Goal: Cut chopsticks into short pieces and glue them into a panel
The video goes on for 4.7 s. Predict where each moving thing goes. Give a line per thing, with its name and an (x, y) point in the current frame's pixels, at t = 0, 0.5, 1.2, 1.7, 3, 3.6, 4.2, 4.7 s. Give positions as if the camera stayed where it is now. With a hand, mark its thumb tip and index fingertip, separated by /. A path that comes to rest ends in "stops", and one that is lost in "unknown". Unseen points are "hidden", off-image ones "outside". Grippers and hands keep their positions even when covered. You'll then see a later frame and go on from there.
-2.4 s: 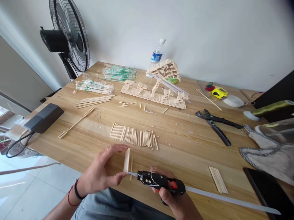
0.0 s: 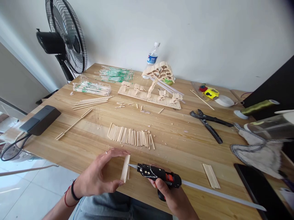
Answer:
black hot glue gun: (157, 174) (158, 173) (176, 169) (178, 154) stops
left hand: (121, 181)/(126, 155) (120, 183)/(127, 156) (118, 182)/(126, 157) (120, 178)/(126, 159) (123, 175)/(131, 160) (123, 175)/(129, 159) (124, 177)/(130, 159) (124, 177)/(131, 159)
right hand: (155, 178)/(153, 185) (156, 175)/(154, 183) (171, 170)/(163, 171) (182, 161)/(183, 153) (131, 173)/(128, 159) (131, 173)/(128, 159) (129, 179)/(128, 159) (128, 179)/(128, 160)

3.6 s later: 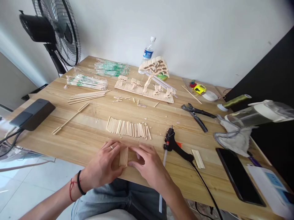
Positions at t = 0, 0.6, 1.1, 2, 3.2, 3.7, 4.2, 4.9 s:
left hand: (123, 164)/(129, 149) (124, 165)/(130, 148) (124, 165)/(131, 149) (123, 164)/(129, 148) (122, 164)/(127, 145) (125, 211)/(138, 197) (135, 210)/(134, 218) (114, 147)/(119, 134)
right hand: (130, 161)/(127, 149) (128, 167)/(127, 149) (127, 167)/(127, 150) (128, 164)/(125, 148) (144, 154)/(138, 154) (165, 166)/(165, 170) (167, 165)/(168, 169) (168, 164)/(167, 164)

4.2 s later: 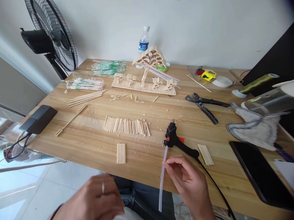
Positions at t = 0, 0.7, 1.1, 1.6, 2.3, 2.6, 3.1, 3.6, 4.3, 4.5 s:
short chopstick piece: hidden hidden hidden hidden hidden hidden (105, 123) (105, 124) (129, 152) (129, 152)
left hand: (124, 207)/(124, 215) (110, 146)/(113, 132) (117, 160)/(123, 143) (118, 161)/(124, 143) (120, 161)/(125, 144) (115, 152)/(118, 135) (102, 129)/(110, 116) (106, 132)/(109, 119) (120, 158)/(126, 143) (120, 159)/(126, 144)
right hand: (166, 163)/(167, 166) (168, 161)/(167, 161) (167, 162)/(166, 162) (167, 161)/(166, 160) (168, 162)/(166, 161) (167, 161)/(166, 161) (167, 161)/(165, 160) (166, 161)/(165, 162) (180, 147)/(180, 136) (181, 146)/(177, 136)

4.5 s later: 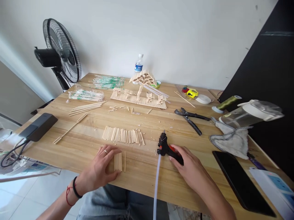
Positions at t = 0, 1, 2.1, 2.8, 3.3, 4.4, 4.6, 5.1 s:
black hot glue gun: (164, 146) (146, 174) (146, 176) (147, 175) (147, 173) (147, 168) stops
left hand: (117, 168)/(122, 152) (117, 167)/(118, 146) (118, 170)/(119, 150) (118, 171)/(120, 152) (118, 173)/(120, 153) (117, 177)/(122, 155) stops
right hand: (172, 155)/(169, 146) (143, 180)/(141, 166) (144, 182)/(142, 169) (144, 181)/(142, 168) (143, 179)/(142, 167) (142, 171)/(139, 167) (142, 172)/(139, 168) (143, 170)/(142, 168)

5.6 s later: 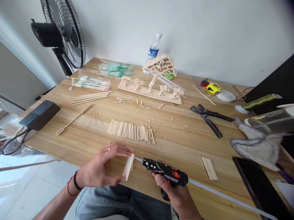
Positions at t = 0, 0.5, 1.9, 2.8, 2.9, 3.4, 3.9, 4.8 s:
black hot glue gun: (163, 170) (165, 168) (177, 150) stops
small glued chopstick panel: (128, 167) (128, 168) (125, 161) (127, 160) stops
left hand: (123, 180)/(133, 157) (122, 181)/(132, 158) (124, 167)/(132, 151) (124, 167)/(133, 151) (124, 167)/(133, 151) (127, 166)/(133, 151) (126, 166)/(134, 150) (128, 166)/(135, 152)
right hand: (156, 172)/(153, 171) (158, 169)/(157, 180) (134, 168)/(132, 151) (132, 169)/(130, 151) (132, 169)/(130, 151) (132, 168)/(129, 151) stops

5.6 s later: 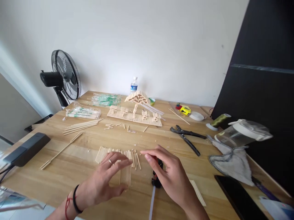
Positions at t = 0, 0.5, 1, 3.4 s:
left hand: (124, 181)/(133, 163) (134, 163)/(148, 149) (138, 167)/(149, 151) (128, 205)/(155, 162)
right hand: (146, 155)/(139, 156) (143, 149)/(138, 145) (139, 151)/(138, 149) (137, 158)/(133, 156)

